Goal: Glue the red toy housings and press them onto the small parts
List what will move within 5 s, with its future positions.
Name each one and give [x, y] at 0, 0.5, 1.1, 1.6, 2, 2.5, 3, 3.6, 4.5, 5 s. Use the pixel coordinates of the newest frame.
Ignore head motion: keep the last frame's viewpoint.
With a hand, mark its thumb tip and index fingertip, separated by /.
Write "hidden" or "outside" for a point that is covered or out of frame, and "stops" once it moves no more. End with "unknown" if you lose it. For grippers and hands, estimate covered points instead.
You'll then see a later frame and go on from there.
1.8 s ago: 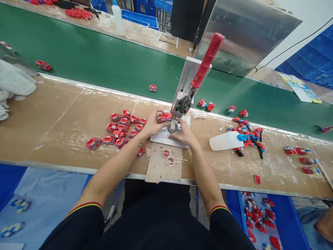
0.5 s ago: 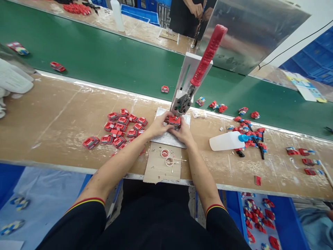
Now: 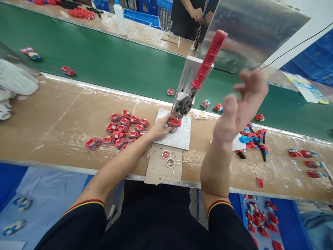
red press lever: [210, 59] [180, 132] [177, 127] [177, 127] [177, 127] [179, 130] [194, 119] [186, 130] [177, 126] [177, 126]
red toy housing with grey stripe: [171, 92] [171, 92] hidden hidden hidden hidden hidden hidden hidden [136, 168]
right hand: [222, 100]/[235, 77] [196, 136]/[196, 128] [182, 138]/[188, 145] [189, 161]/[189, 160] [200, 153]/[201, 155] [173, 133]/[178, 122] [204, 124]/[192, 109] [190, 142]/[185, 129] [180, 139]/[189, 142] [178, 169]/[181, 161]

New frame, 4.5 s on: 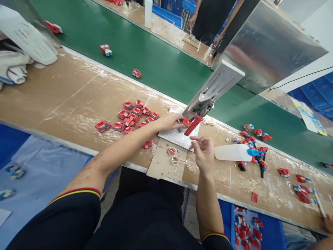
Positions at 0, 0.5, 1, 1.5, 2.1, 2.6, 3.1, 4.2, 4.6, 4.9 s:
red toy housing with grey stripe: hidden [155, 156] [156, 164] [152, 161] [157, 163] [158, 165] [158, 165] [157, 162] [160, 164] [159, 164]
cotton swab: [183, 161] [183, 160] [176, 160] [175, 159] [183, 166] [167, 172] [167, 169] [180, 160] [170, 169] [170, 169]
left hand: [185, 125]/[185, 122] [153, 160]/[151, 145] [161, 171]/[159, 161] [149, 159]/[152, 158] [164, 173]/[159, 164] [166, 175]/[163, 165] [166, 175]/[163, 165] [164, 174]/[160, 163] [167, 176]/[165, 164] [167, 176]/[164, 164]
right hand: [193, 138]/[201, 142] [183, 167]/[187, 160] [175, 161]/[173, 163] [176, 159]/[174, 162] [184, 165]/[186, 167] [170, 169]/[171, 170] [170, 166]/[170, 169] [180, 159]/[179, 162] [174, 167]/[174, 170] [173, 166]/[173, 170]

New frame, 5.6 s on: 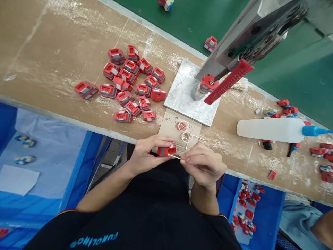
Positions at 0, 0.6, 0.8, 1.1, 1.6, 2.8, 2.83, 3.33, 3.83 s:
red toy housing with grey stripe: [166, 150] [163, 149] [162, 147] [161, 147] [166, 151] [164, 150] [164, 149] [158, 138] [156, 138]
cotton swab: [176, 156] [208, 146] [191, 141] [189, 139] [176, 156] [178, 153] [179, 153] [196, 137] [197, 137]
red toy housing with grey stripe: [211, 44] [211, 44] [211, 44] [211, 44] [211, 44] [211, 44] [211, 44] [211, 44] [247, 71]
left hand: [175, 158]/[173, 147] [172, 158]/[168, 146] [170, 158]/[165, 145] [169, 156]/[165, 144] [174, 160]/[174, 147] [173, 160]/[172, 145] [173, 160]/[171, 145] [165, 146]/[158, 135] [158, 141]/[154, 134]
right hand: [182, 158]/[184, 164] [209, 148]/[213, 153] [195, 142]/[196, 144] [192, 140]/[193, 143] [184, 160]/[186, 165] [189, 156]/[192, 161] [191, 156]/[195, 161] [199, 143]/[205, 130] [256, 62]/[259, 58]

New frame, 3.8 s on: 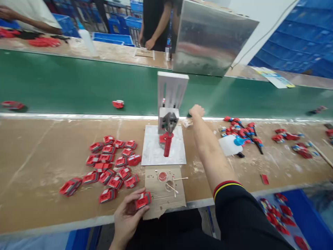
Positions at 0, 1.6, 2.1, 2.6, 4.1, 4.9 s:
red toy housing with grey stripe: [143, 201] hidden hidden hidden [160, 208] [163, 226]
white glue bottle with blue nozzle: [231, 145] [222, 144] [279, 155] [276, 153] stops
small blue, white and yellow toy part: hidden hidden hidden hidden [165, 214] [169, 239]
red toy housing with grey stripe: [190, 114] hidden hidden hidden [135, 170] [135, 170]
right hand: [192, 107]/[193, 104] [211, 153]/[224, 137] [267, 156]/[278, 153] [234, 157]/[239, 151] [167, 218]/[161, 217] [172, 249]/[163, 218]

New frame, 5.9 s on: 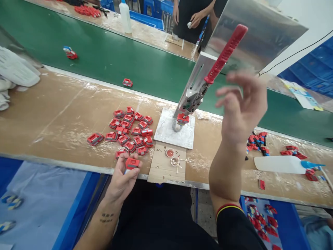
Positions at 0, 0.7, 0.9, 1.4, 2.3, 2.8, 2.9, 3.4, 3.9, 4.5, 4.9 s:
red toy housing with blue and white end: [183, 119] [185, 146] [178, 153] [178, 152] [213, 137] [204, 103] [226, 109] stops
red press lever: [226, 53] [224, 55] [224, 55] [224, 55] [224, 55] [224, 55] [224, 55] [227, 52] [192, 126] [186, 126] [186, 122]
red toy housing with grey stripe: [133, 164] [131, 154] [133, 151] [132, 154] [143, 143] [174, 119] [176, 119] [181, 120] [181, 120] [179, 121] [178, 121]
small blue, white and yellow toy part: [130, 172] [129, 163] [130, 163] [132, 164] hidden hidden hidden hidden hidden hidden hidden
left hand: [138, 169]/[127, 157] [121, 151]/[128, 149] [135, 153]/[133, 148] [130, 154]/[133, 150] [148, 149]/[138, 139] [176, 125]/[173, 116] [178, 125]/[177, 117] [182, 126]/[183, 117] [183, 126]/[182, 119] [181, 126]/[181, 119] [180, 126]/[180, 119]
right hand: [224, 95]/[225, 78] [197, 143]/[201, 134] [182, 154]/[182, 144] [179, 153]/[177, 150] [210, 140]/[213, 132] [202, 98]/[206, 93] [212, 92]/[216, 87] [212, 77]/[228, 40] [197, 135]/[191, 135] [180, 132]/[195, 140] [216, 115]/[213, 125]

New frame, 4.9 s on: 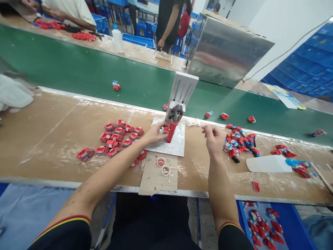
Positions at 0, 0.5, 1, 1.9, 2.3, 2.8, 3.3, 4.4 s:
cotton swab: [176, 169] [176, 169] [176, 169] [166, 169] [169, 169] [169, 169] [170, 170] [161, 186]
red toy housing with grey stripe: [166, 107] [179, 105] [167, 190] [143, 179] [141, 175] [140, 182] [142, 181] [152, 183]
left hand: [170, 134]/[170, 128] [172, 135]/[166, 131] [159, 199]/[165, 183] [141, 175]/[140, 176] [146, 180]/[146, 169] [153, 186]/[141, 180] [147, 190]/[146, 175] [154, 192]/[156, 179]
right hand: [201, 122]/[200, 132] [172, 99]/[174, 98] [173, 201]/[167, 206] [164, 169]/[162, 172] [166, 167]/[164, 170] [166, 168]/[163, 171] [170, 170]/[169, 172] [162, 182]/[162, 181]

